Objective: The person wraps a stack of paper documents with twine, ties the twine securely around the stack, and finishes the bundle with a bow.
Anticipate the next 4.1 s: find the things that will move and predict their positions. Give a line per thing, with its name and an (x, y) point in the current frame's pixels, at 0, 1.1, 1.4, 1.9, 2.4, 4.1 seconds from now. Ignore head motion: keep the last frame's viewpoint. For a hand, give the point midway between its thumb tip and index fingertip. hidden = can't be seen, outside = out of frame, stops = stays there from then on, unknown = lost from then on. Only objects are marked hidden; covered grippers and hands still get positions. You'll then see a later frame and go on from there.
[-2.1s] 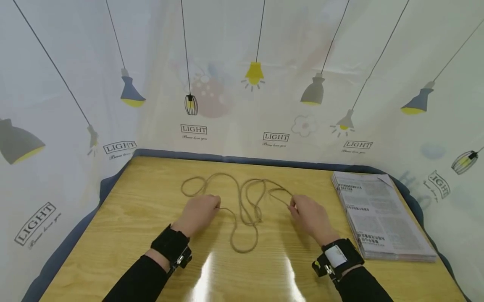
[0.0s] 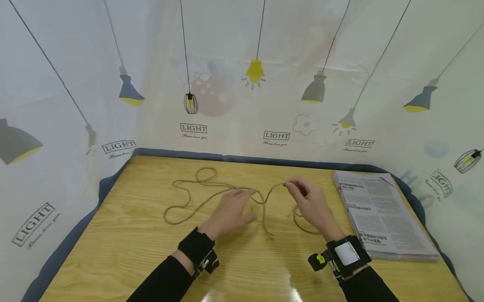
tan twine: (246, 189) (255, 185) (254, 191) (251, 180) (246, 192) (239, 203)
left hand: (255, 201) (202, 183) (213, 188) (240, 190) (234, 193) unknown
right hand: (285, 184) (365, 172) (361, 180) (260, 191) (257, 193) (300, 178)

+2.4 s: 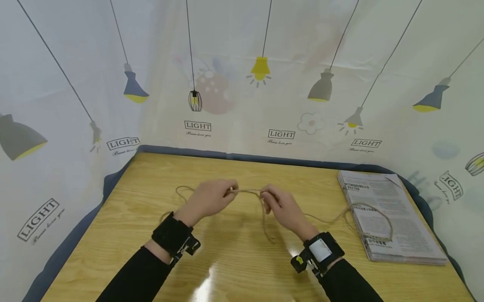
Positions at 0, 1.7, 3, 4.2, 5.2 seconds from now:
tan twine: (250, 191) (242, 202) (243, 202) (254, 206) (256, 204)
right hand: (261, 193) (305, 178) (298, 183) (331, 221) (400, 214)

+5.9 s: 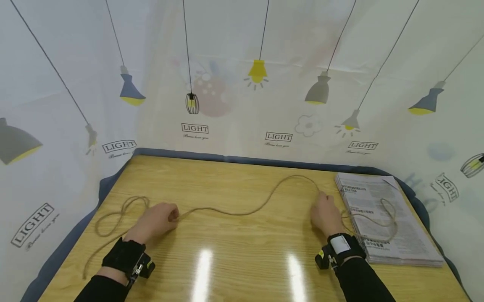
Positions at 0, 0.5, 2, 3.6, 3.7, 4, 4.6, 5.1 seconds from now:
tan twine: (256, 210) (250, 210) (258, 226) (265, 232) (266, 232) (267, 234) (268, 240) (268, 240)
left hand: (182, 217) (166, 218) (158, 212) (177, 210) (191, 208) (206, 215) (209, 217) (216, 216)
right hand: (314, 196) (330, 210) (446, 227) (381, 229) (346, 227) (327, 236) (348, 216) (357, 222)

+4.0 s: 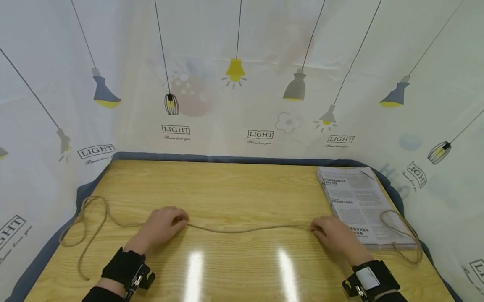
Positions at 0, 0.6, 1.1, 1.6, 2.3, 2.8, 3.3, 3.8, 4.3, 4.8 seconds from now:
stack of printed papers: (360, 206) (360, 206) (360, 205) (365, 203) (375, 160) (341, 151) (298, 152) (262, 162) (262, 176) (260, 196)
left hand: (190, 216) (193, 218) (200, 216) (204, 217) (208, 216) (226, 208) (272, 178) (261, 166) (251, 170) (243, 183)
right hand: (309, 229) (329, 208) (338, 213) (346, 208) (366, 177) (339, 172) (301, 173) (264, 184) (280, 172) (277, 186)

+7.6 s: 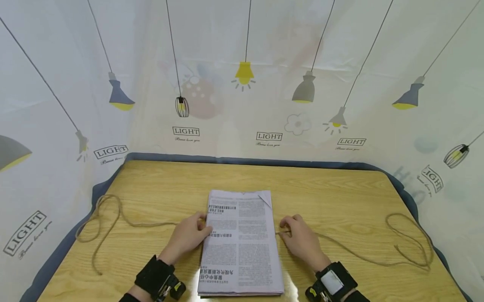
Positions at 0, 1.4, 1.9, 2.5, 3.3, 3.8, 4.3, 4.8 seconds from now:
tan twine: (278, 233) (287, 222) (210, 224) (208, 223) (206, 215) (212, 216) (251, 183) (267, 189)
stack of printed papers: (240, 240) (253, 231) stops
left hand: (212, 219) (219, 210) (167, 213) (140, 213) (178, 182) (234, 176) (251, 195) (244, 200)

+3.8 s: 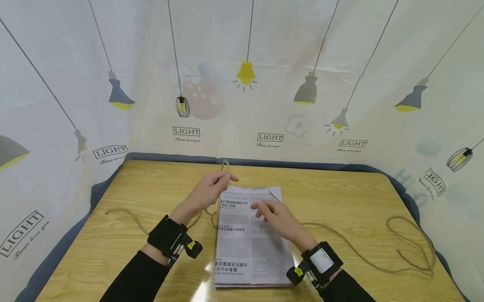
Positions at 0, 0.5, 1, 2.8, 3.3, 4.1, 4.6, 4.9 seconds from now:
tan twine: (213, 218) (253, 186) (270, 191) (275, 219) (278, 219) (283, 218) (293, 215) (297, 212)
left hand: (235, 177) (252, 196) (245, 201) (229, 216) (230, 213) (242, 206) (295, 210) (294, 227)
right hand: (255, 202) (262, 178) (316, 154) (360, 207) (354, 211) (338, 229) (295, 216) (334, 211)

